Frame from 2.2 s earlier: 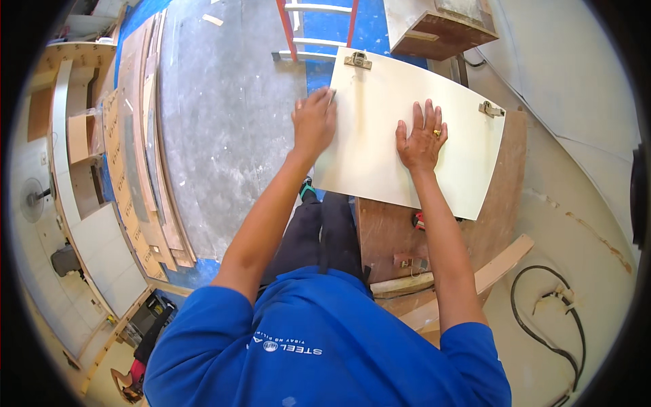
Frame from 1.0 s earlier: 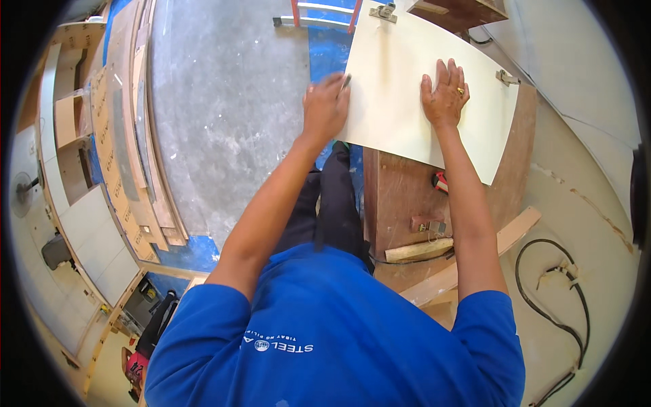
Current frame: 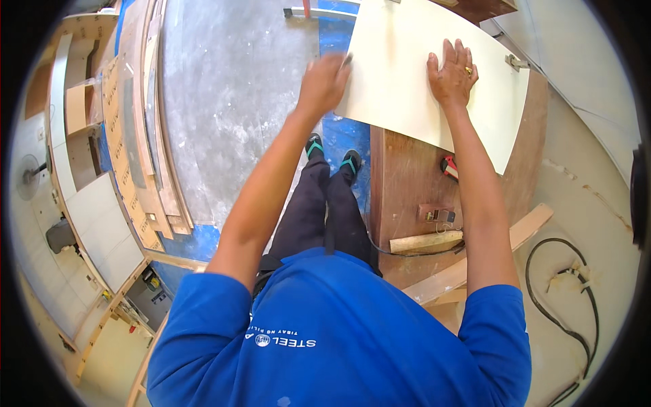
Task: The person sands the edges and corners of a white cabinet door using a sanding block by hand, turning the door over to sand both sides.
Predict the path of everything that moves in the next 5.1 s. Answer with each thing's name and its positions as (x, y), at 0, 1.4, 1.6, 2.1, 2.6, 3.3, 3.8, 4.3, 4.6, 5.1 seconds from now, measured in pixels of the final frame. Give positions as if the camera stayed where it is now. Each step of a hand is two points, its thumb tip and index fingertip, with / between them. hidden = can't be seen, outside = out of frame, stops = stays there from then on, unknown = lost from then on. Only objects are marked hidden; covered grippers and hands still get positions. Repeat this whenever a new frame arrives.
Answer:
dark gray sanding block: (347, 61) (335, 106) (332, 109) (325, 109) (334, 96) (335, 109) (336, 95) (335, 96) (334, 98) (332, 104)
left hand: (346, 75)/(345, 64) (337, 110)/(337, 98) (336, 117)/(335, 106) (328, 120)/(328, 109) (335, 112)/(334, 98) (340, 117)/(339, 106) (337, 105)/(336, 96) (335, 107)/(335, 97) (335, 107)/(335, 96) (332, 111)/(330, 101)

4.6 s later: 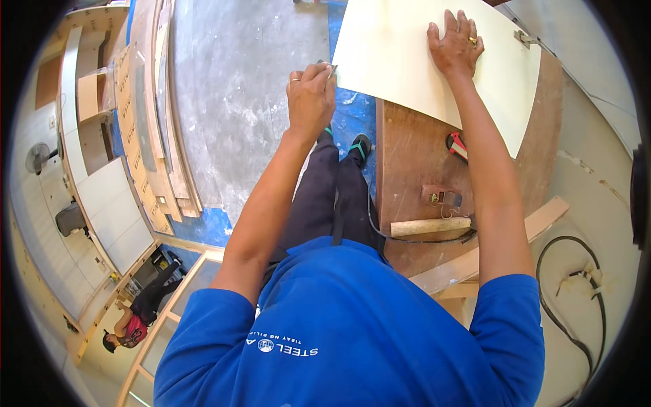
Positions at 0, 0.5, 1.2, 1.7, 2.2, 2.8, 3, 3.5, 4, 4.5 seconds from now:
dark gray sanding block: (331, 70) (328, 77) (309, 86) (332, 97) (312, 84) (333, 82) (331, 72) (331, 83) (325, 96) (330, 79)
white cabinet door with hinges: (448, 52) (447, 53) (445, 57) (440, 55) (436, 53) (421, 65) (420, 67) (424, 69) (417, 71) (418, 75)
left hand: (332, 80)/(331, 69) (328, 84)/(327, 74) (318, 102)/(314, 86) (332, 84)/(328, 77) (324, 72)/(322, 77) (346, 79)/(337, 71) (348, 59)/(339, 56) (345, 77)/(335, 65) (345, 91)/(336, 79) (349, 75)/(337, 65)

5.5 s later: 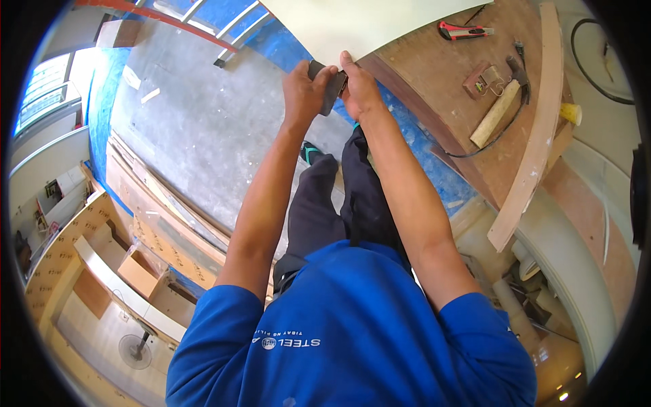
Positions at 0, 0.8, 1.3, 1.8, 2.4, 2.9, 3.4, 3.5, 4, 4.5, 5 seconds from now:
dark gray sanding block: (329, 89) (300, 73) (319, 84) (311, 67) (316, 75) (325, 82) (314, 74) (312, 64) (320, 76) (293, 117) (305, 63)
left hand: (334, 68)/(318, 75) (295, 50)/(298, 53) (329, 68)/(318, 71) (320, 52)/(306, 53) (324, 61)/(308, 65) (331, 71)/(317, 72) (321, 57)/(306, 60) (322, 48)/(306, 54) (327, 60)/(312, 62) (302, 105)/(295, 109) (312, 45)/(305, 46)
right hand: (347, 51)/(332, 58) (325, 69)/(322, 74) (349, 56)/(332, 62) (343, 57)/(329, 60) (345, 58)/(333, 65) (345, 54)/(333, 60) (343, 51)/(330, 57) (343, 52)/(330, 56) (342, 53)/(328, 55) (339, 56)/(328, 58) (338, 58)/(328, 59)

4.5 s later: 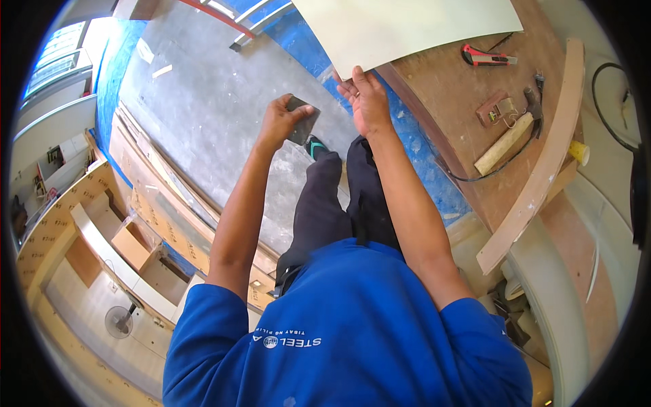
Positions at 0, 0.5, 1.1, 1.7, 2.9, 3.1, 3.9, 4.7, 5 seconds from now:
dark gray sanding block: (302, 121) (321, 69) (315, 53) (334, 77) (319, 132) (304, 155) (329, 62) (328, 61) (341, 77)
white cabinet door with hinges: (399, 18) (399, 17) (394, 16) (399, 19) (396, 14) (396, 12) outside (400, 9) (396, 5)
left hand: (313, 110)/(305, 112) (329, 52)/(323, 51) (320, 35)/(307, 36) (342, 61)/(326, 59) (329, 119)/(317, 118) (314, 145)/(307, 145) (336, 48)/(326, 48) (334, 45)/(331, 48) (346, 64)/(333, 63)
right hand: (356, 67)/(345, 67) (355, 69)/(344, 69) (356, 65)/(344, 67) (362, 69)/(350, 71) (364, 67)/(350, 67) (352, 65)/(343, 72) (376, 59)/(359, 59) (372, 57)/(356, 58) (370, 58)/(356, 59)

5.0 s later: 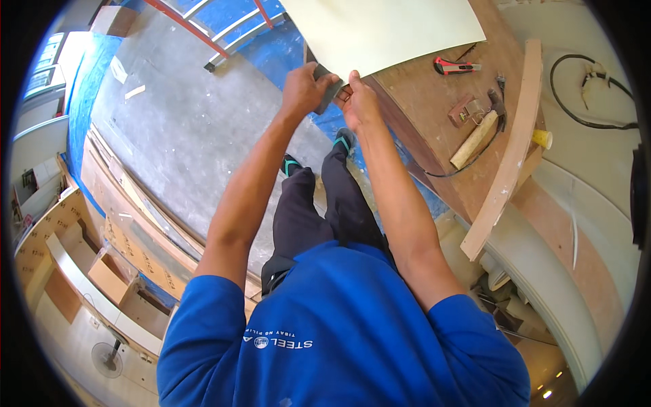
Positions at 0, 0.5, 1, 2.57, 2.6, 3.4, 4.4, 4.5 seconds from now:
dark gray sanding block: (328, 90) (329, 97) (325, 85) (295, 139) (294, 142) (313, 66) (309, 78) (311, 71)
white cabinet door with hinges: (378, 23) (381, 27) (383, 28) (384, 29) (384, 29) (384, 20) (392, 20) (393, 21)
left hand: (333, 78)/(320, 77) (334, 81)/(322, 78) (334, 70)/(320, 70) (309, 126)/(301, 129) (306, 131)/(298, 134) (320, 47)/(304, 52) (314, 60)/(298, 70) (318, 54)/(302, 62)
right hand: (355, 72)/(341, 74) (353, 72)/(339, 73) (355, 72)/(340, 70) (339, 71)/(332, 73) (334, 71)/(331, 74) (344, 70)/(334, 71) stops

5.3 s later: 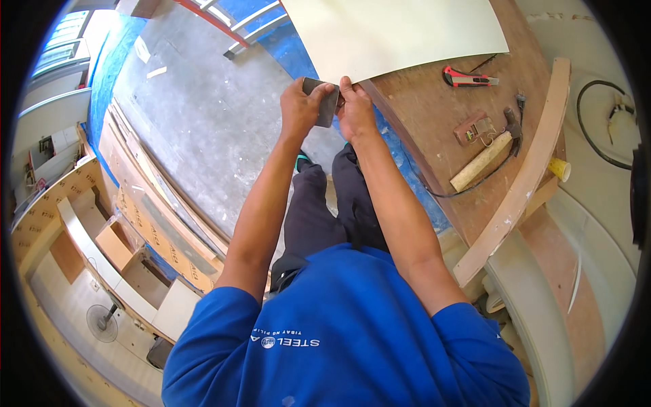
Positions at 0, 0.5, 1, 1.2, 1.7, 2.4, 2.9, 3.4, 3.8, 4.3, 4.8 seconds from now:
dark gray sanding block: (323, 103) (315, 82) (269, 77) (291, 48) (303, 91) (300, 28) (292, 24) (286, 18) (280, 6) (287, 11) outside
white cabinet door with hinges: (394, 27) (391, 30) (389, 30) (379, 6) (379, 6) outside outside stops
left hand: (331, 82)/(316, 85) (322, 66)/(304, 64) (260, 54)/(264, 54) (288, 30)/(291, 33) (306, 74)/(306, 77) (302, 15)/(299, 19) (293, 5)/(294, 13) outside/(287, 7) outside outside/(288, 2) outside
right hand: (345, 75)/(336, 76) (344, 74)/(333, 75) (320, 80)/(323, 79) (328, 134)/(329, 132) (380, 68)/(371, 63) (346, 19)/outside (351, 26)/(356, 3) (353, 26)/(360, 4) unknown

